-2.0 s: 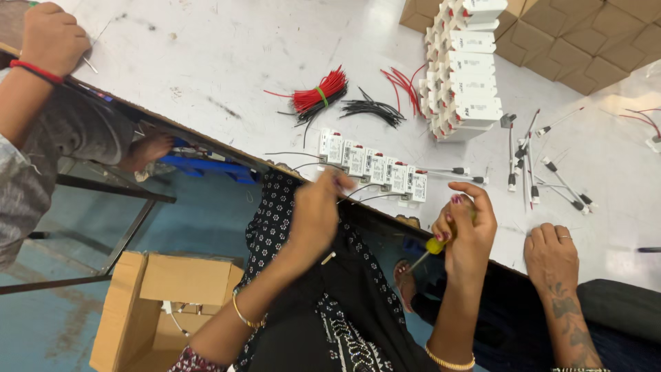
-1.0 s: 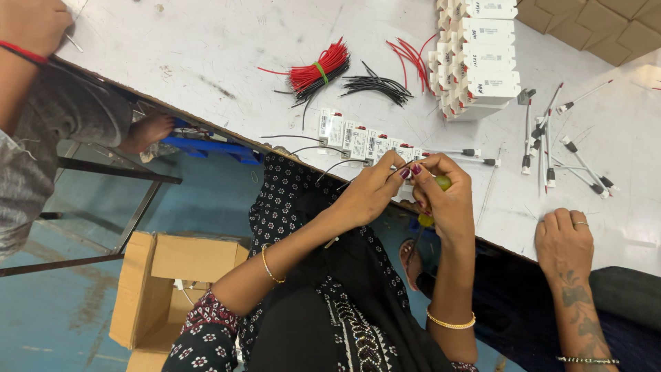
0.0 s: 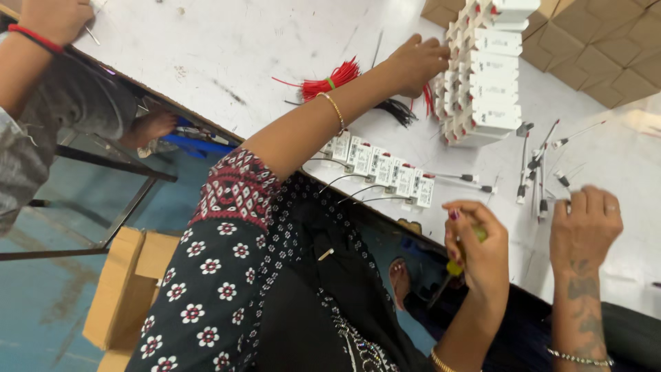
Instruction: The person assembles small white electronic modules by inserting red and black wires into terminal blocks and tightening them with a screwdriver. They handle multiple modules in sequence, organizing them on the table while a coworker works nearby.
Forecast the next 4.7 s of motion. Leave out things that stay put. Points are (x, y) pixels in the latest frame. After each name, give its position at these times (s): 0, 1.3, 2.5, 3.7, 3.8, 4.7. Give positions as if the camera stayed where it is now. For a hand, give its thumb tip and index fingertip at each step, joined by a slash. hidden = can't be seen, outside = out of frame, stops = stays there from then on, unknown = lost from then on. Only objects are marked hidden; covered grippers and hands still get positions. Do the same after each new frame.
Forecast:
yellow-handled screwdriver: (454, 268) (462, 290) (465, 202) (465, 204) (464, 205) (459, 196)
small bunch of red wires: (426, 93) hidden (386, 198) (393, 202) (388, 199) (374, 170)
left hand: (418, 83)/(449, 68) (390, 28)/(389, 29) (392, 205)/(385, 196) (397, 204)/(393, 193) (394, 201)/(389, 192) (375, 175)/(372, 175)
right hand: (453, 213)/(446, 209) (472, 234)/(461, 233) (533, 168)/(518, 170) (528, 174)/(520, 175) (527, 175)/(519, 176) (533, 160)/(520, 160)

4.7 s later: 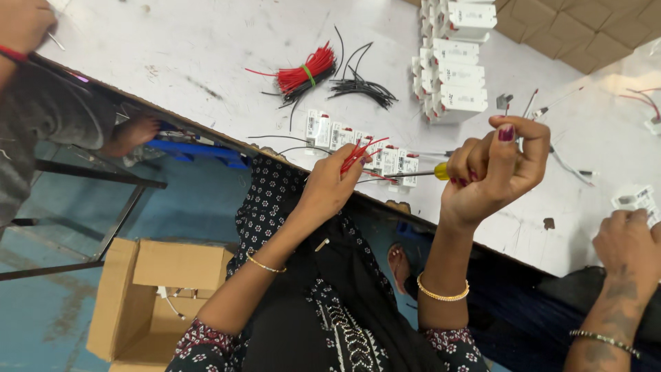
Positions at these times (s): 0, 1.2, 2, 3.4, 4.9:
yellow-handled screwdriver: (442, 172) (419, 169) (420, 166) (398, 152) (403, 155)
small bunch of red wires: (357, 154) (362, 169) (318, 152) (348, 152) (331, 151)
left hand: (361, 160)/(358, 161) (364, 179)/(361, 172) (330, 155)/(335, 156) (356, 163)/(350, 158) (344, 159)/(340, 159)
right hand: (510, 128)/(498, 130) (465, 129)/(457, 134) (476, 125)/(464, 126) (441, 105)/(433, 108) (421, 117)/(414, 115)

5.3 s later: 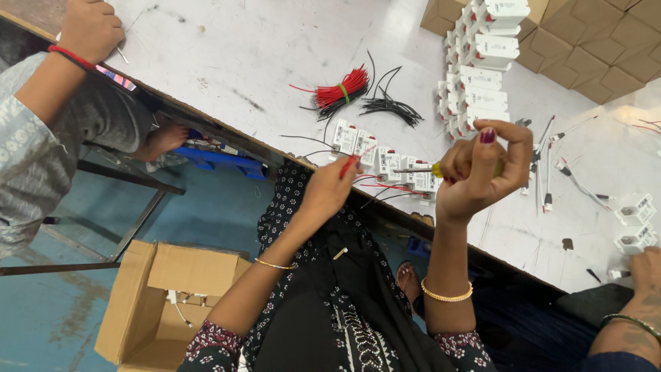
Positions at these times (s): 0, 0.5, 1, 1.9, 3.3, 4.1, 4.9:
yellow-handled screwdriver: (437, 169) (414, 154) (400, 152) (402, 154) (402, 154) (380, 146) (366, 134)
small bunch of red wires: (350, 163) (337, 149) (342, 151) (335, 159) (353, 162) (294, 133) (308, 148)
left hand: (354, 163)/(357, 165) (342, 149)/(335, 136) (342, 157)/(346, 145) (349, 164)/(341, 162) (357, 167)/(352, 164) (301, 133)/(307, 133) (318, 153)/(321, 150)
right hand: (491, 133)/(481, 135) (465, 109)/(454, 112) (442, 108)/(431, 109) (442, 106)/(431, 108) (435, 114)/(426, 113) (416, 102)/(405, 101) (398, 87)/(387, 88)

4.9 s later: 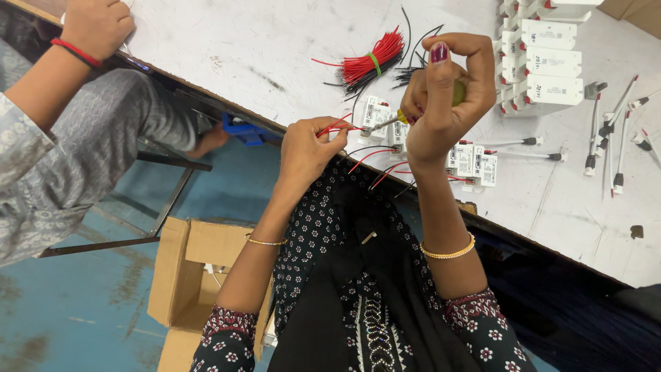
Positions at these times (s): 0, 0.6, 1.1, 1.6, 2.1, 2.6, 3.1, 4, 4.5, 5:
yellow-handled screwdriver: (403, 116) (401, 117) (402, 120) (406, 117) (403, 116) (436, 101) (521, 229) (509, 194) hidden hidden
row of white modules: (423, 143) (423, 143) (423, 143) (423, 143) (423, 143) (423, 143) (423, 143) (438, 148) (428, 138) (412, 158)
left hand: (345, 132)/(348, 128) (349, 133)/(346, 131) (353, 129)/(348, 128) (356, 128)/(353, 126) (352, 132)/(350, 130) (348, 119)/(350, 122) (336, 96)/(336, 94) (402, 128)/(405, 139) (451, 203)/(441, 169) (380, 215)/(389, 196)
right hand: (445, 57)/(429, 57) (444, 60)/(433, 57) (447, 61)/(443, 56) (452, 64)/(466, 26) (441, 63)/(442, 49) (507, 37)/(518, 27) (498, 167)/(496, 171) (482, 175)/(477, 177) (396, 100)/(392, 74) (404, 113)/(421, 92)

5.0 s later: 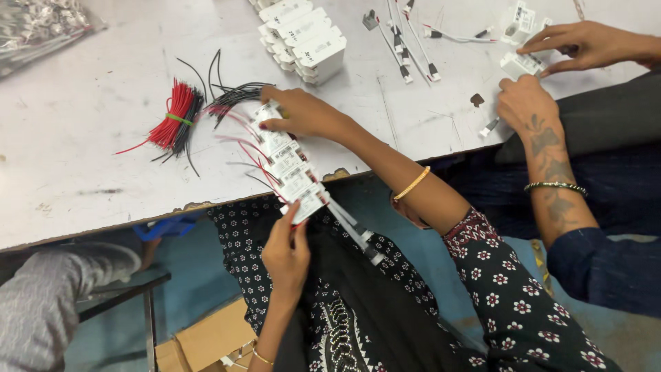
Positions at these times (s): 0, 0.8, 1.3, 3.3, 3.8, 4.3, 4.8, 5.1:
row of white modules: (286, 162) (284, 153) (273, 138) stops
small bunch of red wires: hidden (236, 211) (217, 161) hidden (247, 57) stops
small bunch of black wires: (238, 95) (238, 95) (238, 95) (255, 88) (256, 86) (256, 86) (246, 73) (244, 67)
left hand: (302, 222)/(295, 202) (247, 199)/(246, 197) (221, 155)/(218, 145) (272, 69)/(238, 50) (276, 96)/(242, 49) (272, 106)/(246, 56) (265, 77)/(250, 59) (262, 67)/(247, 58)
right hand: (260, 130)/(263, 103) (315, 122)/(337, 115) (322, 124)/(346, 129) (356, 108)/(355, 122) stops

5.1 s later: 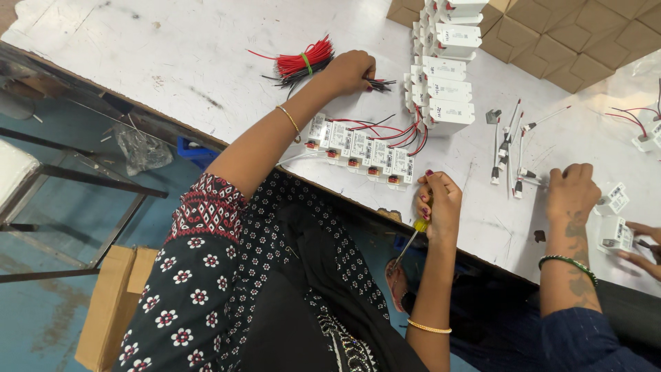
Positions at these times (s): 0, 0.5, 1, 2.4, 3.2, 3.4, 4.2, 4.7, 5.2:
yellow-handled screwdriver: (421, 225) (421, 224) (420, 226) (404, 261) hidden hidden (490, 268) (487, 276) (462, 261)
small bunch of red wires: (374, 81) (369, 74) (363, 66) (363, 66) (363, 66) (363, 66) (363, 66) (363, 66) hidden
white connector cable: hidden hidden hidden hidden (332, 179) (377, 173) (323, 215) (341, 207) (349, 208)
white connector cable: hidden hidden hidden hidden hidden hidden (477, 195) (471, 199) (465, 204)
left hand: (376, 92)/(371, 78) (382, 79)/(380, 66) (313, 197)/(318, 190) (374, 262)/(376, 267) (346, 176)/(349, 163) (388, 176)/(384, 154) (323, 217)/(299, 190) (334, 207)/(335, 209) (337, 213)/(347, 220)
right hand: (430, 174)/(423, 184) (432, 174)/(424, 184) (431, 174)/(424, 184) (432, 213)/(424, 223) (460, 134)/(469, 135) (467, 134)/(476, 137) (477, 221)/(477, 225) (480, 231)/(478, 236) (466, 221)/(459, 228)

